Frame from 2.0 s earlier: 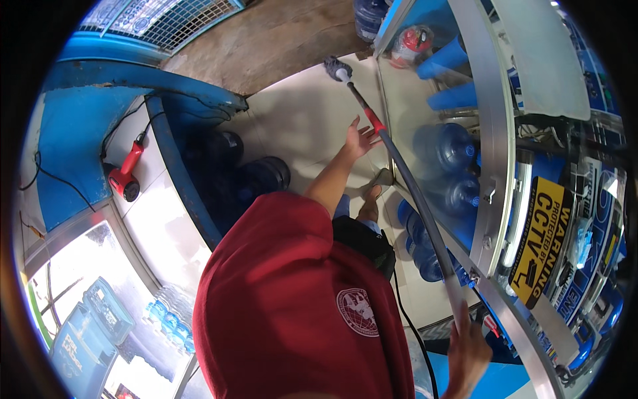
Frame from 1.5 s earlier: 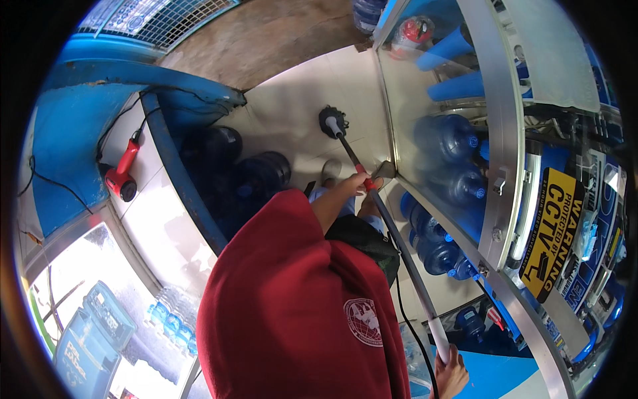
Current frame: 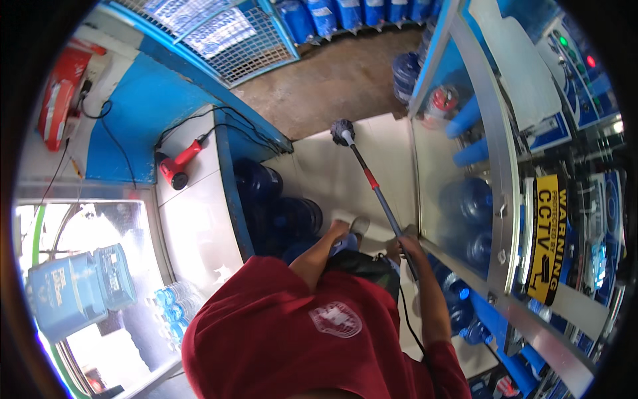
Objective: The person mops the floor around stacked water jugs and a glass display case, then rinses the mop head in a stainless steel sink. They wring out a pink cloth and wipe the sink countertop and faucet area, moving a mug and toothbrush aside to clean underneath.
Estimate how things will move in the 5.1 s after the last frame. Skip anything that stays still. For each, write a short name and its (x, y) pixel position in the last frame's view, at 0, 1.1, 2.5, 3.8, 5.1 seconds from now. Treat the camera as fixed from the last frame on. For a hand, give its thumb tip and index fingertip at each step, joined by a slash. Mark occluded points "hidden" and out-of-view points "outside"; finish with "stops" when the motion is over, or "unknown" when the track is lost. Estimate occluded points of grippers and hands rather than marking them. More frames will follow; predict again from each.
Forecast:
string mop with grey pole and red grip: (372, 180) (390, 225) (338, 110) (330, 116) (344, 128)
left hand: (348, 227)/(346, 228) (338, 96)/(343, 112) (298, 41)/(302, 46) (305, 45)/(305, 49) (319, 37)/(319, 38)
right hand: (398, 236)/(396, 242) (428, 383)/(437, 368) (326, 131)/(338, 134) (311, 126)/(326, 127) (325, 142)/(338, 138)

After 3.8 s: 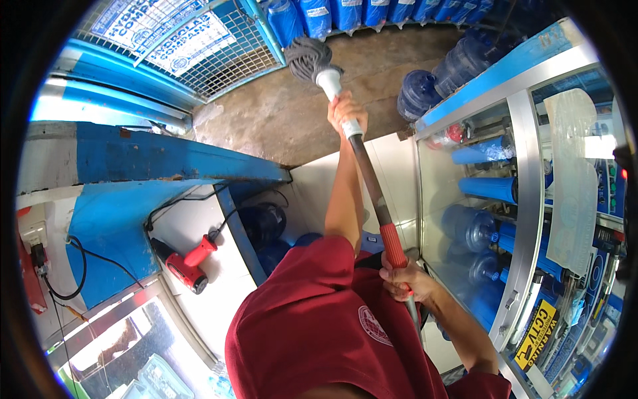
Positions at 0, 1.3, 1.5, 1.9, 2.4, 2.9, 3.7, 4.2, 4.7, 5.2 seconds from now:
string mop with grey pole and red grip: (394, 247) (403, 251) (398, 249) (394, 251) (409, 250) (423, 265) (427, 243) (402, 264) (412, 246) (410, 253)
left hand: (333, 97)/(334, 104) (344, 76)/(344, 77) (328, 71)/(329, 73) (312, 64)/(317, 62) (344, 80)/(345, 83) (376, 69)/(371, 73) (384, 84)/(381, 86) (343, 85)/(346, 85) (369, 113)/(365, 115) (420, 248)/(438, 250)
right hand: (382, 274)/(394, 268) (390, 279)/(401, 272) (386, 279)/(397, 271) (383, 284)/(395, 273) (400, 278)/(410, 272) (417, 297)/(425, 290) (433, 288)/(436, 282) (403, 312)/(397, 307) (433, 366)/(447, 350) (426, 338)/(435, 332)

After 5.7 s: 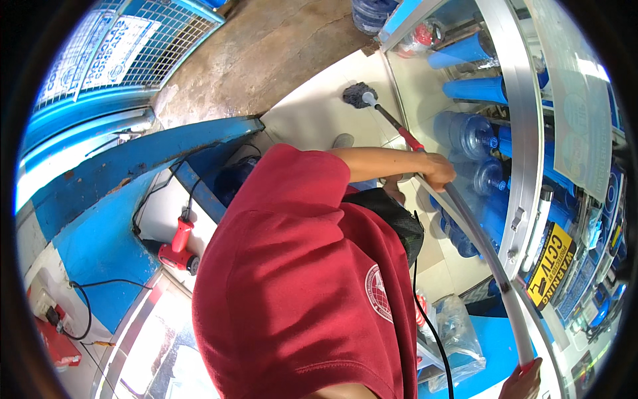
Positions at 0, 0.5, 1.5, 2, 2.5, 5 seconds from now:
string mop with grey pole and red grip: (412, 142) (421, 166) (418, 164) (398, 121) (418, 134) (356, 127)
left hand: (439, 193)/(436, 186) (437, 215)/(438, 206) (427, 203)/(429, 195) (404, 143)/(406, 138) (426, 172)/(427, 164) (374, 135)/(372, 130)
right hand: (519, 361)/(532, 362) (479, 347)/(497, 333) (505, 371)/(516, 374) (525, 303)/(533, 288) (525, 362)/(529, 362) unknown

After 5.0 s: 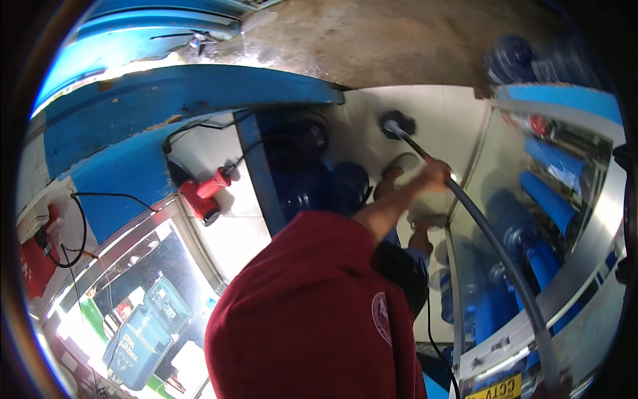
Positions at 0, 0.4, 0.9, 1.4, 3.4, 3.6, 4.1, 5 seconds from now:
string mop with grey pole and red grip: (435, 168) (409, 155) (430, 237) (399, 183) (390, 359) (400, 360) (432, 376) (437, 387)
aluminium-framed glass door with CCTV sticker: (568, 274) (568, 274) (568, 274) (568, 274) (493, 337) (483, 327) (420, 284) (420, 284)
left hand: (446, 186)/(446, 180) (418, 163)/(417, 157) (432, 236)/(430, 230) (403, 171)/(403, 166) (417, 304)/(414, 294) (420, 315)/(421, 306) (444, 335)/(446, 333) (445, 313)/(452, 305)

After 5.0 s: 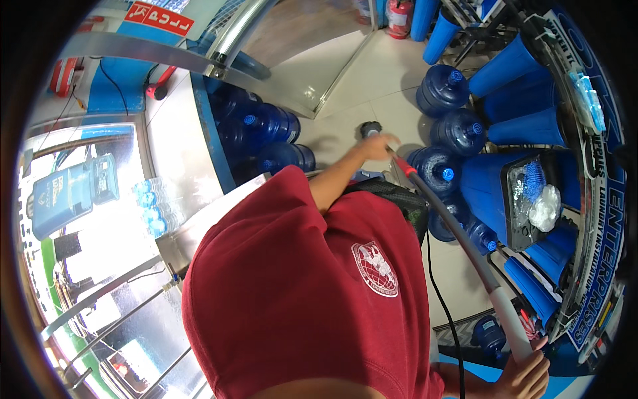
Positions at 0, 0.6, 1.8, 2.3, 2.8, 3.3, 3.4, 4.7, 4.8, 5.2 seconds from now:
string mop with grey pole and red grip: (404, 166) (411, 174) (376, 126) (424, 226) (407, 162) (379, 106) (386, 136) (372, 122) (378, 125) (366, 81)
aluminium-framed glass door with CCTV sticker: (254, 35) (240, 19) outside stops
left hand: (394, 158)/(397, 145) (215, 42)/(191, 45) (390, 160)/(407, 143) (418, 258)/(418, 249) (402, 184)/(408, 177) (385, 131)/(390, 119) (389, 166)/(393, 158) (376, 158)/(388, 155) (382, 159)/(393, 157) (370, 118)/(378, 98)
right hand: (548, 334)/(531, 362) (520, 324)/(526, 336) (465, 266)/(468, 262) outside (465, 317)/(465, 320) (478, 345)/(490, 341) (483, 388)/(477, 393) (410, 347)/(427, 343) (418, 333)/(434, 334) (428, 204)/(445, 207)

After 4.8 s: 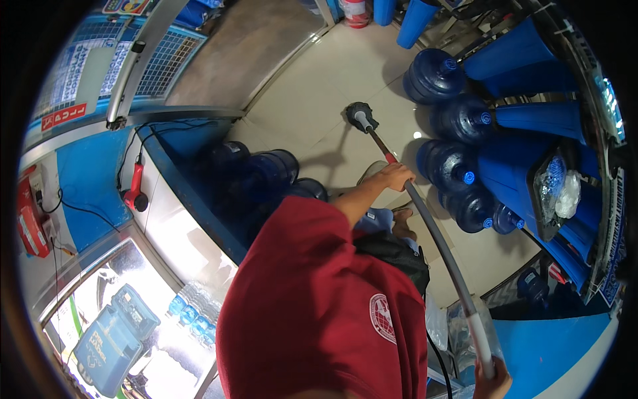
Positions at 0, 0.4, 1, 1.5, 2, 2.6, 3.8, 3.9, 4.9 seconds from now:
string mop with grey pole and red grip: (395, 165) (363, 114) (410, 162) (408, 170) (306, 162) (338, 167) (402, 95) (407, 95) (401, 229)
left hand: (402, 186)/(412, 180) (373, 141)/(373, 115) (415, 188)/(425, 181) (431, 192)/(431, 186) (318, 168)/(317, 158) (358, 179)/(352, 164) (401, 116)/(401, 115) (415, 117)/(413, 112) (397, 194)/(396, 192)
right hand: (480, 366)/(491, 362) (474, 261)/(489, 258) (479, 374)/(493, 361) (525, 339)/(538, 316) (437, 247)/(439, 225) (478, 277)/(487, 260) (422, 284)/(442, 252) (437, 287)/(458, 254) (535, 303)/(517, 303)

